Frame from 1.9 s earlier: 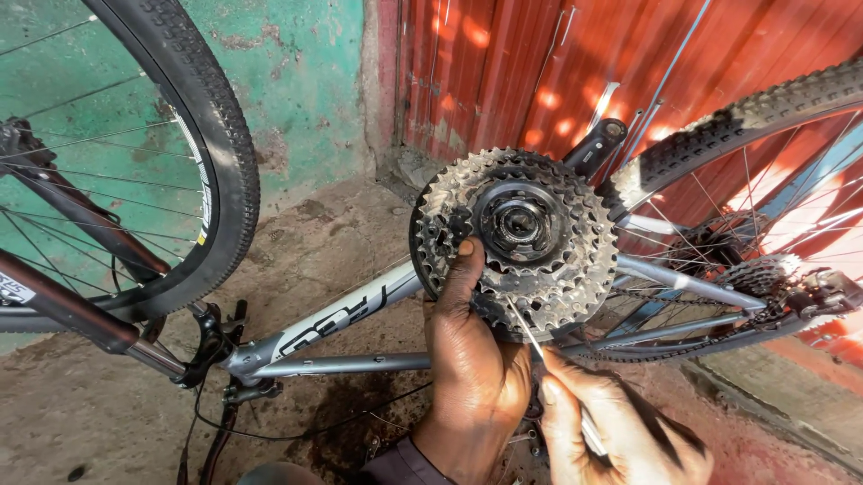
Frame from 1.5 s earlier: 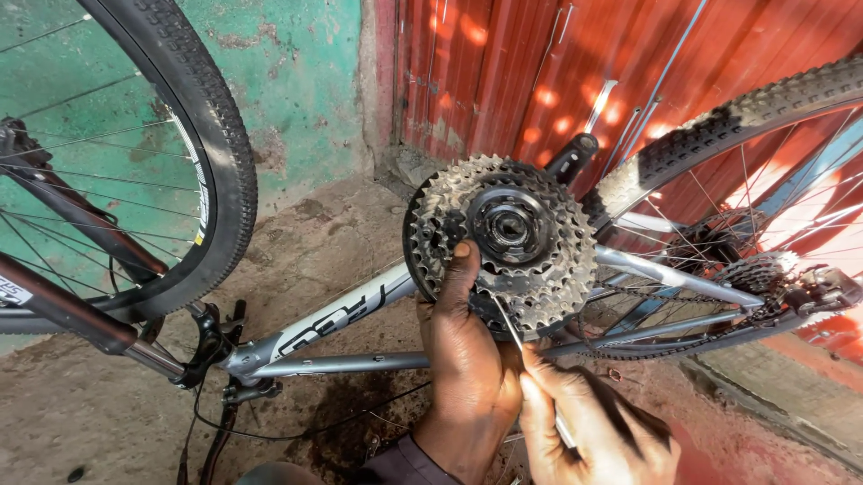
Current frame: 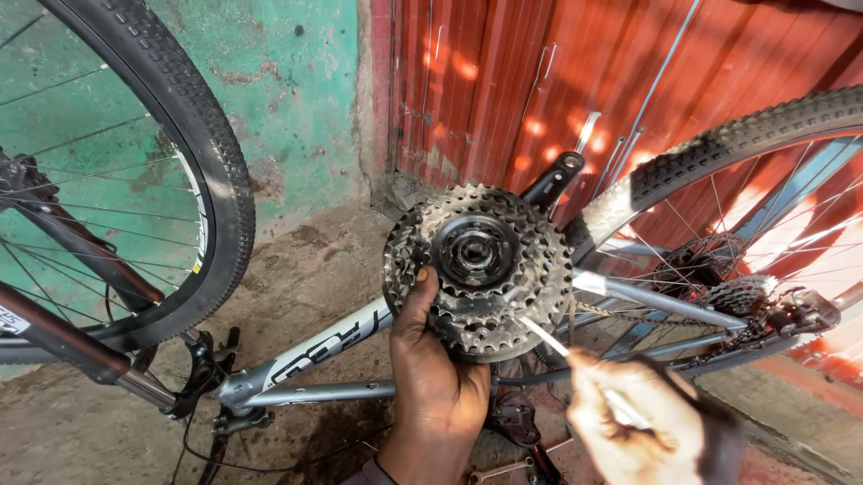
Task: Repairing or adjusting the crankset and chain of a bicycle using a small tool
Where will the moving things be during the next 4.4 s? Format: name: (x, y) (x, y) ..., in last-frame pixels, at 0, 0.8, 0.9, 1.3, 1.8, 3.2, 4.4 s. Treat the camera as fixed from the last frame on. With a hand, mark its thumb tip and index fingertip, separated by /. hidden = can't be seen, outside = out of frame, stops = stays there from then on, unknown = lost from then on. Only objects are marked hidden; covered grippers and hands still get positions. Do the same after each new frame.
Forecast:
triple chainring crankset with black crank arm: (477, 265) (474, 261) (476, 260) (474, 259) (470, 263) (466, 259) (467, 245)
small flathead screwdriver: (585, 369) (569, 387) (563, 390) (570, 382) (560, 380) (567, 379) hidden
left hand: (430, 277)/(452, 261) (423, 278)/(448, 258) (423, 278)/(447, 258) (426, 278)/(441, 255) (422, 276)/(445, 258) (421, 277)/(436, 256) (467, 291)/(454, 252)
right hand: (578, 377)/(578, 366) (564, 404)/(562, 399) (564, 398)/(560, 408) (589, 386)/(574, 388) (575, 381)/(573, 403) (569, 395)/(562, 380) (544, 389)/(555, 363)

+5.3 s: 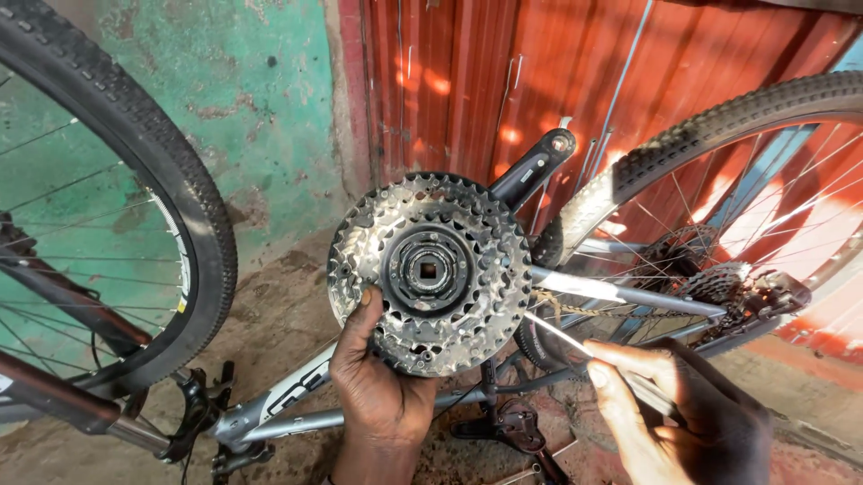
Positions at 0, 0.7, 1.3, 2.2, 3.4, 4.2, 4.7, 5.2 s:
triple chainring crankset with black crank arm: (430, 271) (445, 274) (473, 309) (515, 337) (531, 342) (533, 341) (537, 345) (530, 342)
small flathead screwdriver: (597, 361) (636, 339) (641, 332) (637, 327) (580, 346) (562, 349) (579, 341) (602, 325)
left hand: (370, 300)/(386, 269) (376, 302)/(393, 279) (406, 331)/(411, 292) (458, 353)/(461, 333) (503, 360)/(509, 348) (507, 360)/(513, 344) (510, 360)/(519, 348) (509, 363)/(520, 347)
right hand: (601, 379)/(599, 360) (642, 365)/(638, 333) (633, 348)/(639, 326) (638, 348)/(637, 320) (574, 358)/(572, 331) (565, 367)/(564, 343) (584, 356)/(581, 330) (613, 354)/(613, 327)

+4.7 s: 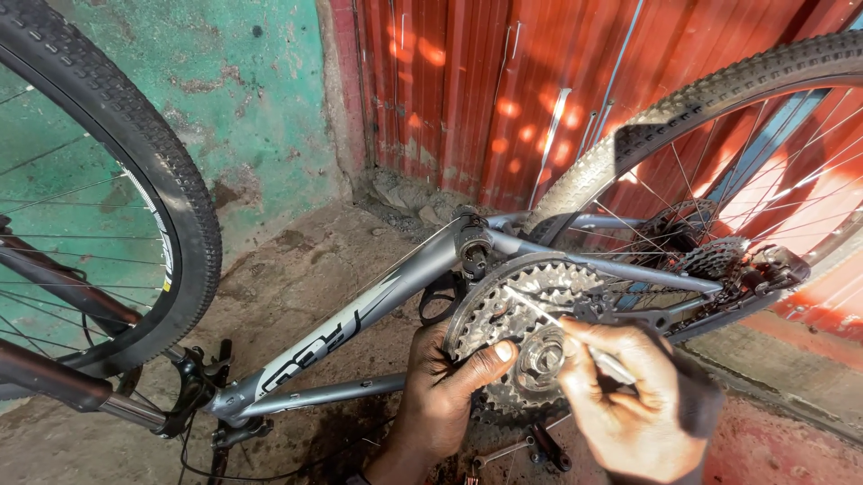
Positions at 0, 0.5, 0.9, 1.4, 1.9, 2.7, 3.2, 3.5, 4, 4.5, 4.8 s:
triple chainring crankset with black crank arm: (529, 337) (521, 335) (522, 356) (530, 358) (529, 358) (526, 370) (515, 371) (518, 367) (511, 369) stops
small flathead screwdriver: (572, 334) (596, 319) (597, 329) (594, 326) (591, 319) (567, 345) (551, 342) (584, 329) (549, 346) (527, 352) (528, 350)
left hand: (501, 352)/(510, 340) (499, 355)/(511, 339) (494, 379)/(505, 369) (494, 380)/(512, 354) (489, 374)/(505, 346) (507, 384)/(514, 367) (507, 377)/(512, 363) (503, 376)/(514, 356) (505, 383)/(514, 357) (510, 384)/(520, 362) (509, 377)/(522, 351)
right hand: (576, 349)/(574, 324) (605, 348)/(606, 321) (627, 342)/(615, 320) (618, 338)/(609, 321) (614, 332)/(609, 313) (602, 351)/(583, 332) (581, 344)/(570, 331) (598, 334)/(598, 323) (576, 346)/(565, 333) (557, 348)/(545, 339) (557, 354)/(543, 339)

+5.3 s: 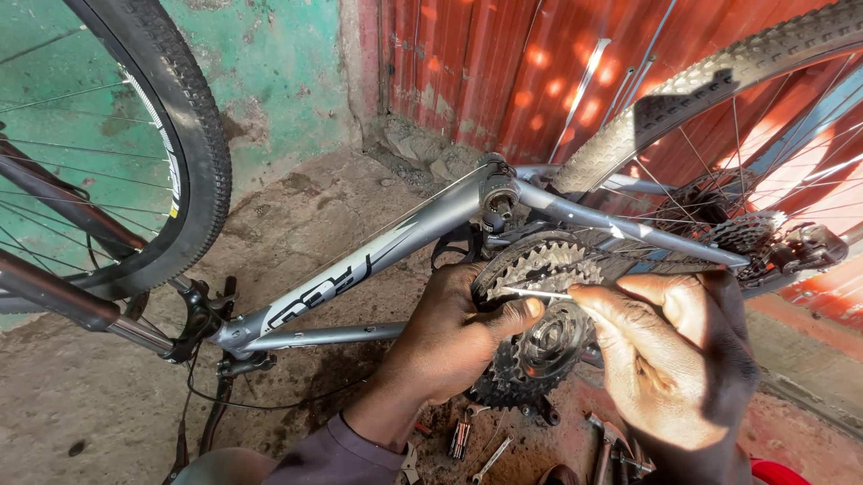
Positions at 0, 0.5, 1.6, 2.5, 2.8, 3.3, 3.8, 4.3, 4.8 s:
triple chainring crankset with black crank arm: (533, 319) (529, 314) (525, 300) (511, 301) (512, 298) (515, 289) (512, 297) (509, 298) (500, 291)
small flathead screwdriver: (564, 295) (548, 305) (604, 271) (560, 282) (567, 277) (541, 303) (567, 286) (560, 293) (497, 343)
left hand: (530, 317)/(539, 302) (528, 315)/(532, 308) (511, 336)/(496, 306) (514, 324)/(494, 285) (505, 332)/(497, 310) (509, 338)/(503, 330) (508, 336)/(495, 332) (507, 333)/(492, 323) (503, 335)/(499, 331)
right hand: (588, 307)/(583, 290) (570, 318)/(564, 299) (610, 278)/(624, 267) (571, 295)/(579, 286) (575, 291)/(585, 278) (563, 305)/(569, 296) (585, 295)/(594, 282) (572, 302)/(585, 292) (515, 340)/(528, 337)

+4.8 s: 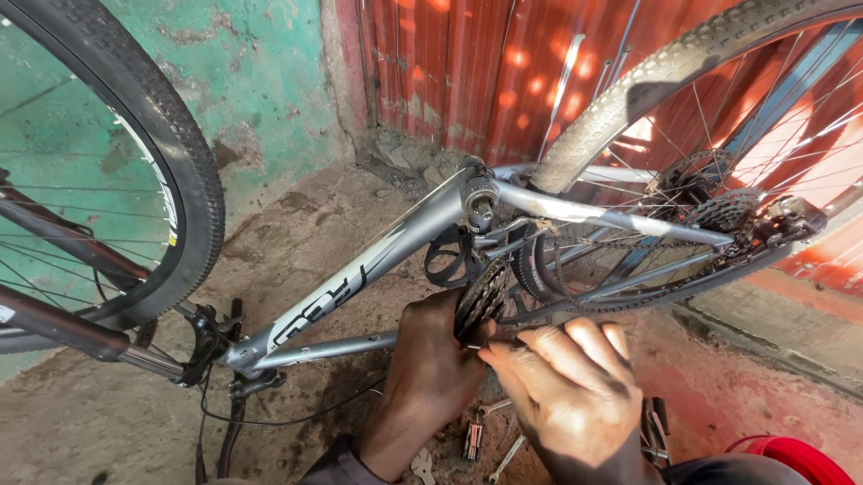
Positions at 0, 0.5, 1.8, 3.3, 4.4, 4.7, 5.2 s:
triple chainring crankset with black crank arm: (484, 296) (482, 296) (455, 268) (458, 272) (456, 294) (473, 286) (504, 280)
small flathead screwdriver: (479, 348) (482, 343) (716, 204) (595, 280) (521, 354) (549, 346) (610, 329)
left hand: (491, 339)/(486, 335) (487, 331)/(486, 332) (395, 274)/(398, 258) (399, 269)/(412, 255) (430, 313)/(439, 301) (450, 311)/(453, 274) (468, 281)/(426, 280)
right hand: (497, 343)/(508, 339) (494, 338)/(498, 329) (728, 236)/(707, 235) (531, 314)/(527, 287) (462, 378)/(487, 323) (490, 355)/(510, 306) (580, 309)/(563, 282)

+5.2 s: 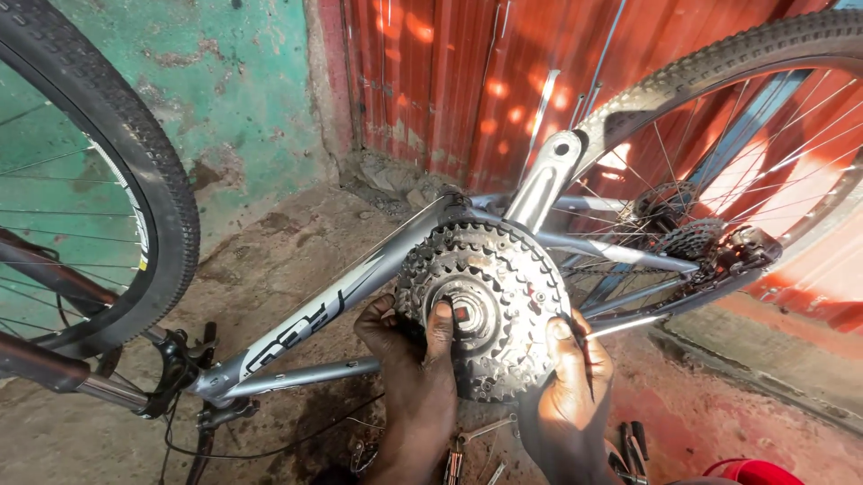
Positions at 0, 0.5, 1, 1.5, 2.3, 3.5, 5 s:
triple chainring crankset with black crank arm: (480, 309) (480, 318) (462, 407) (464, 438) (477, 438) (444, 381) (449, 337)
small flathead screwdriver: (587, 358) (602, 305) (541, 330) (509, 341) (474, 388) (501, 333) (519, 320)
left hand: (443, 310)/(402, 308) (456, 336)/(402, 333) (419, 372)/(417, 337) (343, 345)/(361, 310) (440, 433)/(437, 435) (416, 398)/(421, 405) (380, 388)/(412, 372)
right hand: (557, 339)/(540, 310) (534, 318)/(520, 307) (496, 384)/(496, 369) (485, 408)/(483, 387) (478, 432)/(483, 424) (487, 350)/(487, 340) (441, 410)/(484, 301)

